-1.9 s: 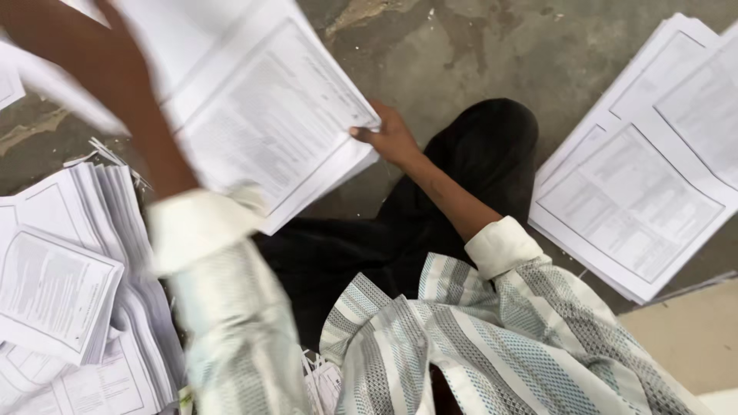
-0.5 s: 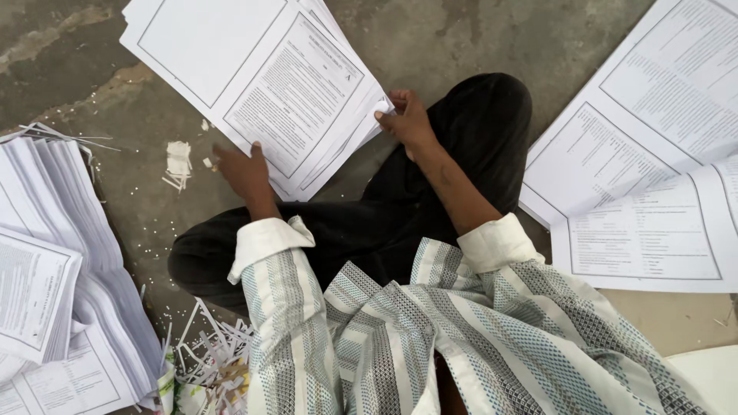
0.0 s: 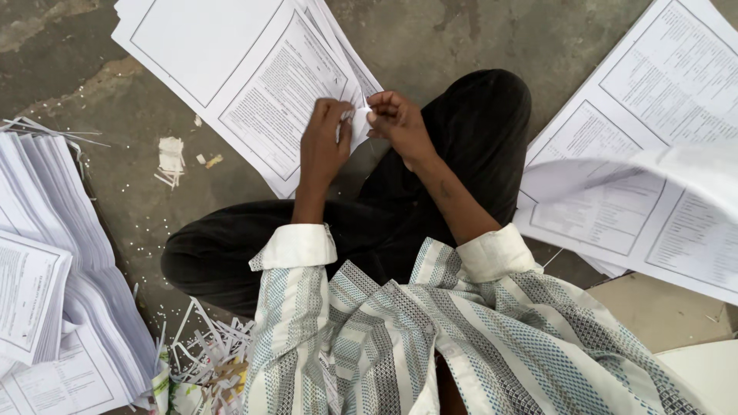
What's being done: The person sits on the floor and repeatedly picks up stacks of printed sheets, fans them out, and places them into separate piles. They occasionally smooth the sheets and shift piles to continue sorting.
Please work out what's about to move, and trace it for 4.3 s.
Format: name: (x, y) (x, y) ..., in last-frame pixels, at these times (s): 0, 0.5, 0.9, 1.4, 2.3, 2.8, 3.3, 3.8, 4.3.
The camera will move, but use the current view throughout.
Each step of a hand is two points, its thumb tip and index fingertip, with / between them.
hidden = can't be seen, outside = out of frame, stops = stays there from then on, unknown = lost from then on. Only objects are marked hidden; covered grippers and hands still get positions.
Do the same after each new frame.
stack of printed sheets with a half-blank cover page: (251, 69) (308, 79) (330, 73) (335, 66) (320, 41) (317, 31) (323, 30) (328, 23) (352, 22)
single printed sheet: hidden hidden hidden hidden hidden hidden (432, 30) (436, 21) outside
left hand: (348, 121)/(349, 107) (400, 123)/(399, 116) (422, 117)/(427, 105) (438, 113)/(429, 97) (414, 89)/(414, 90) (403, 78)/(396, 79) (338, 97)/(310, 84) (335, 78)/(288, 86) (362, 76)/(317, 82)
right hand: (370, 115)/(372, 104) (407, 123)/(417, 112) (433, 113)/(439, 114) (440, 111)/(444, 98) (406, 51)/(423, 65) (415, 40)/(425, 35) (440, 64)/(460, 58) (444, 46)/(450, 46) outside

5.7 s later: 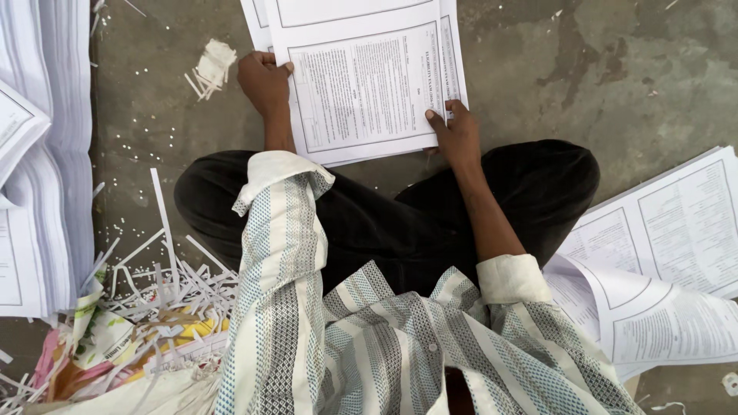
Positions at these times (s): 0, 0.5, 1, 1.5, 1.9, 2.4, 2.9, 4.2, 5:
stack of printed sheets with a half-blank cover page: (357, 52) (365, 49) (378, 82) (383, 92) (382, 73) (373, 22) outside outside outside
single printed sheet: (360, 58) (375, 60) (385, 82) (389, 88) (343, 70) (352, 22) outside hidden hidden
left hand: (293, 60)/(278, 59) (292, 50)/(285, 48) (318, 79)/(305, 78) (319, 69)/(303, 74) (291, 90)/(269, 73) (293, 73)/(283, 57) (294, 36)/(273, 6) (278, 17)/(245, 5) (229, 38)/(213, 32)
right hand: (429, 114)/(438, 110) (441, 110)/(450, 104) (447, 99)/(453, 98) (446, 110)/(469, 82) (385, 163)/(380, 112) unknown

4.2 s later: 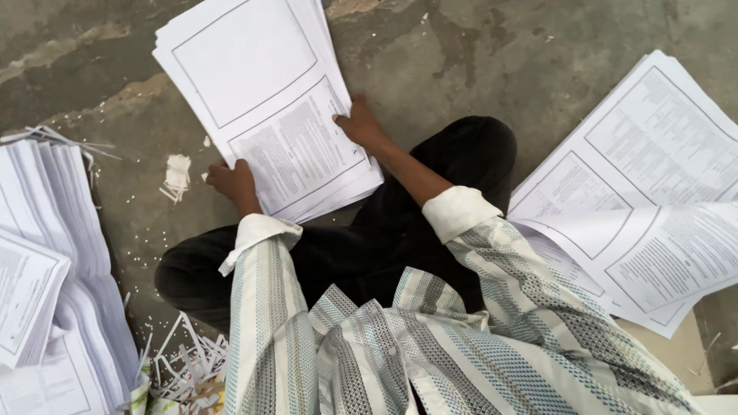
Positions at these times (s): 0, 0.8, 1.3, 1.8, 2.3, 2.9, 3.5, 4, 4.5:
stack of printed sheets with a half-blank cover page: (268, 104) (242, 102) (205, 82) (145, 119) (135, 85) (204, 89) (225, 119) (238, 119) (243, 101)
left hand: (237, 152)/(216, 153) (212, 177)/(204, 174) (161, 165)/(142, 151) (80, 177)/(67, 160) (113, 166)/(119, 161) (169, 165)/(154, 152) (181, 151)/(165, 152) (190, 147)/(180, 148) (194, 140)/(182, 140)
right hand: (327, 112)/(341, 91) (292, 133)/(314, 99) (283, 148)/(331, 84) (255, 126)/(270, 99) (283, 77)/(299, 49) (299, 115)/(306, 97) (284, 146)/(306, 104) (254, 138)/(242, 86) unknown

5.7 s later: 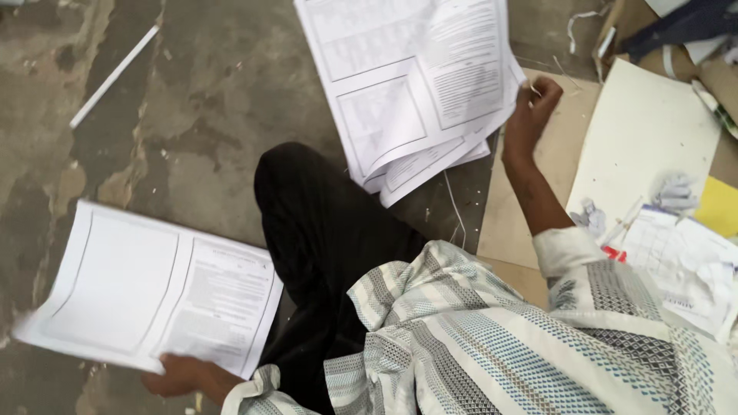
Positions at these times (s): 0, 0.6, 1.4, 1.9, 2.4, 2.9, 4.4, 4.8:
stack of printed sheets with a half-blank cover page: (161, 294) (171, 294) (162, 285) (146, 283) (72, 231) (395, 46) (420, 62) (428, 42)
loose stack of printed question sheets: (409, 86) (407, 85) (387, 76) (394, 88) (390, 73) (390, 73) (390, 73) hidden
left hand: (155, 354)/(139, 362) (183, 351)/(179, 366) (181, 343)/(166, 354) (151, 346)/(134, 363) (55, 370)/(50, 381) (334, 113)/(320, 113) (357, 94)/(339, 74) (355, 72)/(329, 56)
right hand: (517, 82)/(528, 78) (491, 96)/(490, 99) (408, 12)/outside (375, 86)/(374, 57) (372, 114)/(355, 79) (475, 68)/(476, 46) outside outside

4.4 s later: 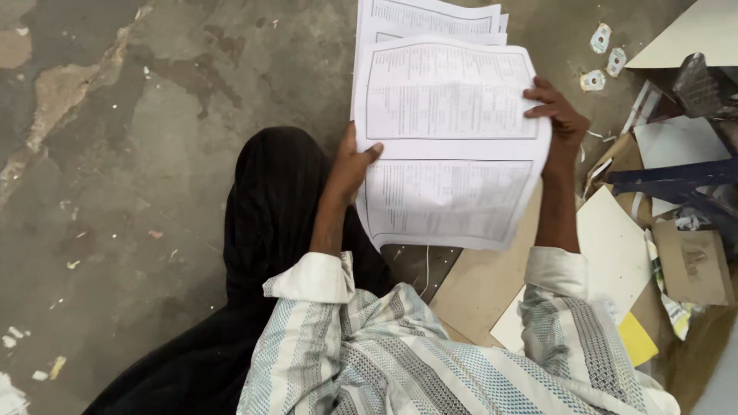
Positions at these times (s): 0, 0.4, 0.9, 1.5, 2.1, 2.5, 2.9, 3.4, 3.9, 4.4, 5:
stack of printed sheets with a half-blank cover page: (450, 144) (463, 130) (428, 123) (408, 102) (379, 76) (356, 75) (383, 68) (341, 15) outside outside outside
left hand: (383, 144)/(373, 116) (390, 123)/(372, 96) (364, 136)/(343, 120) (364, 98)/(323, 76) (357, 95)/(333, 72) (351, 97)/(324, 72) (350, 87)/(338, 84) (262, 89)/(224, 61) outside outside outside
right hand: (533, 114)/(529, 116) (553, 95)/(539, 99) (486, 134)/(493, 120) (451, 99)/(452, 111) (397, 90)/(403, 95) unknown

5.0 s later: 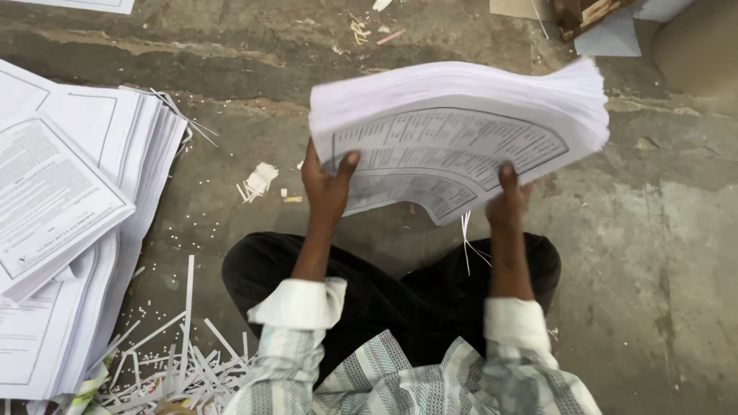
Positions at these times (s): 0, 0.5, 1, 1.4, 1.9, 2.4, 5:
stack of printed sheets with a half-blank cover page: (450, 138) (472, 133) (388, 160) (385, 149) (395, 152) (396, 145) hidden
left hand: (356, 150)/(340, 130) (349, 151)/(337, 137) (346, 134)/(320, 130) (346, 132)/(326, 133) (354, 135)/(334, 138) (355, 120)/(331, 121) (274, 145)/(255, 115)
right hand: (504, 165)/(520, 143) (488, 153)/(493, 146) (412, 157)/(442, 158) (390, 160)/(395, 117) (414, 82)/(423, 44) (418, 246)/(395, 221) unknown

